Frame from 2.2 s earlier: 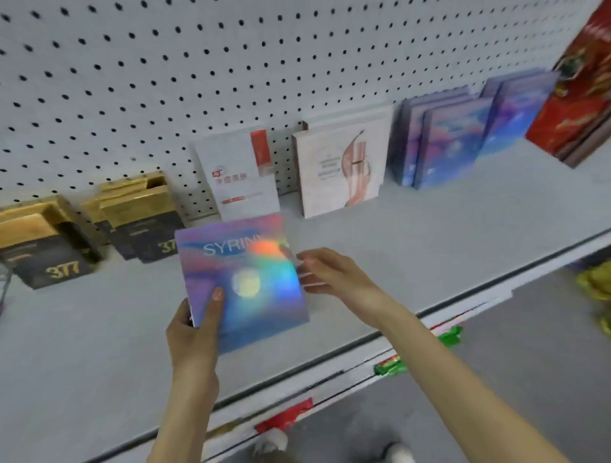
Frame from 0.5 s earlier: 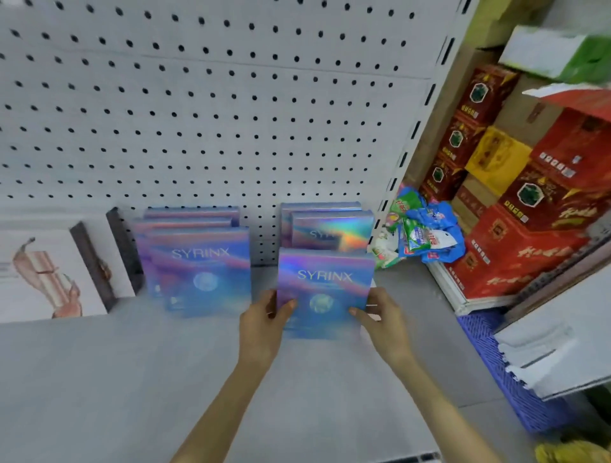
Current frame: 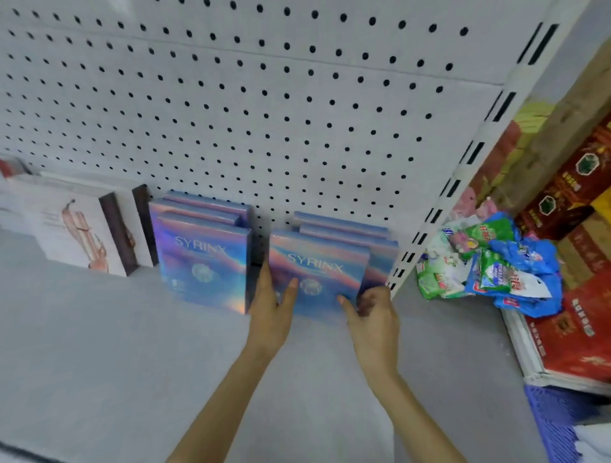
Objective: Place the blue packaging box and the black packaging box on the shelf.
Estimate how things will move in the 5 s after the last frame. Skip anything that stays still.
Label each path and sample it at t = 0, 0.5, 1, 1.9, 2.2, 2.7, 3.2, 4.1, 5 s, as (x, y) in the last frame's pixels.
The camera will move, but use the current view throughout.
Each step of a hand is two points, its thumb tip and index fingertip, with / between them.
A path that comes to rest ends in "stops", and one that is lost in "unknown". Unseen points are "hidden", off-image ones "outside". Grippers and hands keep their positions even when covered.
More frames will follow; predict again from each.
left hand: (293, 279)/(268, 249) (275, 340)/(256, 312) outside outside outside outside outside outside outside
right hand: (341, 298)/(359, 303) (325, 334)/(329, 345) outside outside outside outside outside outside outside

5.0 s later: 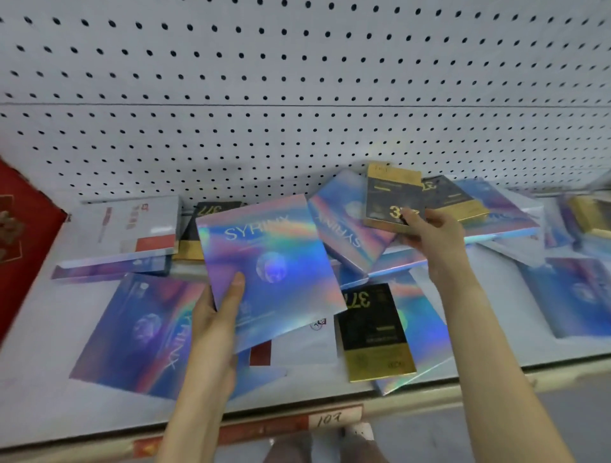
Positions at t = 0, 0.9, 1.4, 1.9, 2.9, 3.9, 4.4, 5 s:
blue holographic SYRINX box: (270, 269) outside outside outside outside outside outside outside
black and gold 377 box: (392, 198) outside outside outside outside outside stops
left hand: (240, 278)/(243, 268) outside outside outside outside outside outside outside
right hand: (404, 211)/(411, 213) outside outside outside outside outside outside outside

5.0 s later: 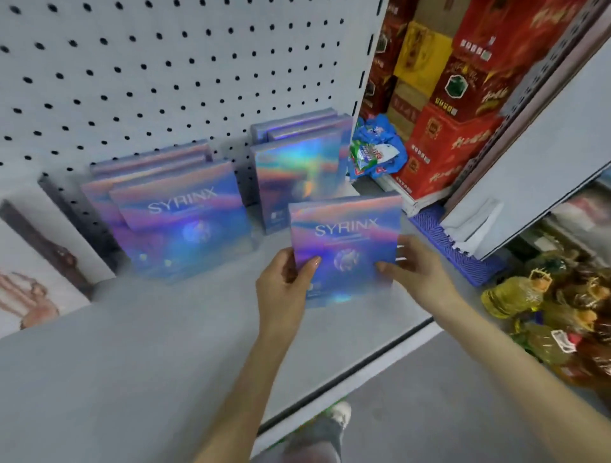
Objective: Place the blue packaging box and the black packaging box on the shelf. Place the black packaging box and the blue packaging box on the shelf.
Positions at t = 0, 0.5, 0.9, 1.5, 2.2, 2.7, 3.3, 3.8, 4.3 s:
blue holographic SYRINX box: (346, 250) (326, 185) stops
left hand: (314, 260)/(311, 262) (309, 214)/(290, 187) (310, 229)/(287, 199) (287, 405)/(258, 395) unknown
right hand: (377, 265)/(384, 249) (349, 199)/(351, 185) (343, 198)/(351, 187) (316, 335)/(302, 300) unknown

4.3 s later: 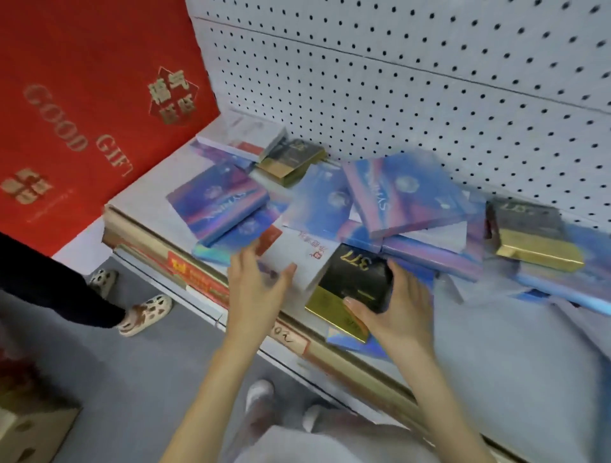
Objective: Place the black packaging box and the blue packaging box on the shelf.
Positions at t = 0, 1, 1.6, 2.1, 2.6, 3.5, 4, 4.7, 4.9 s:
black and gold 377 box: (350, 289) (332, 294) (162, 266) (98, 203) (153, 208) outside outside outside outside
blue holographic SYRINX box: (218, 200) (218, 200) (218, 200) (215, 198) (223, 273) outside hidden hidden hidden
left hand: (294, 261)/(261, 234) (253, 235)/(258, 233) (163, 269)/(167, 258) (84, 206)/(97, 207) (114, 196)/(159, 215) outside outside outside outside
right hand: (345, 297)/(384, 258) (341, 305)/(364, 294) (188, 218)/(194, 202) (228, 199)/(270, 194) (273, 267)/(285, 246) outside unknown

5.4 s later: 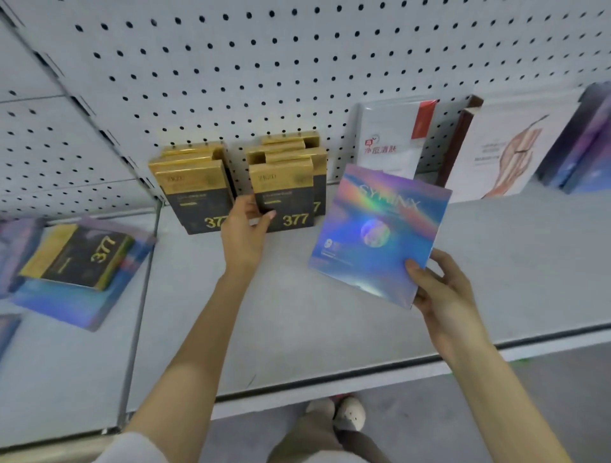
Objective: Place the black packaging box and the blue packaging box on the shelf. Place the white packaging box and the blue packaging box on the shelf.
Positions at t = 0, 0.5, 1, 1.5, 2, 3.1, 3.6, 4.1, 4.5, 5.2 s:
blue holographic SYRINX box: (380, 235) (411, 251) (558, 285) outside outside outside outside hidden hidden hidden
left hand: (271, 211)/(259, 199) (284, 221)/(263, 204) (532, 290)/(510, 274) outside outside outside outside outside outside outside
right hand: (408, 263)/(412, 250) (437, 285)/(445, 273) (600, 321)/(597, 302) outside outside outside outside outside outside outside

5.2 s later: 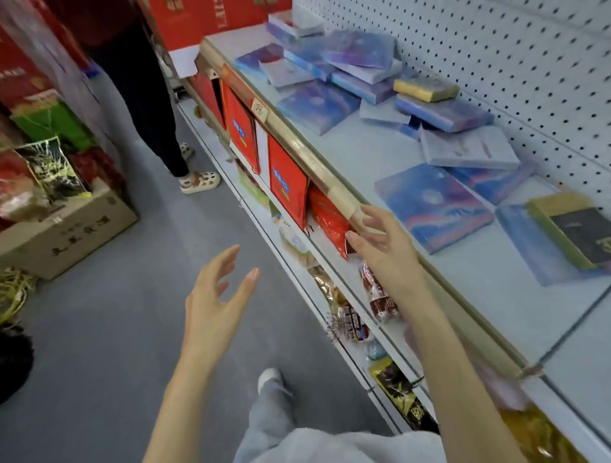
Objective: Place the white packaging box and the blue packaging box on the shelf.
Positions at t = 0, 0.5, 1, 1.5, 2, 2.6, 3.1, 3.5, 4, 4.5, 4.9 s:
white box with red corner: (284, 73) (284, 73) (284, 73) (285, 71) (264, 56) (252, 31) (253, 36) (264, 33) (277, 33) (287, 26) (294, 97)
blue holographic SYRINX box: (359, 49) (359, 49) (359, 49) (359, 49) (359, 49) (359, 49) (359, 49) (356, 51) (347, 55) (322, 92) (317, 175)
left hand: (254, 271)/(241, 246) (200, 148)/(195, 132) (230, 74)/(227, 56) (261, 45)/(262, 34) (263, 52)/(274, 53) (248, 21)/(258, 26) (245, 20)/(253, 26) (253, 24)/(257, 24) (268, 21)/(270, 21) (271, 10)/(290, 28) (285, 99)/(309, 108)
right hand: (346, 230)/(357, 202) (288, 112)/(298, 101) (282, 83)/(289, 82) (285, 77)/(298, 75) (255, 55)/(265, 59) (264, 25)/(269, 22) (293, 29)/(294, 34) (331, 47)/(325, 56) (315, 56)/(322, 57) (328, 61)/(329, 71) (357, 177)/(343, 175)

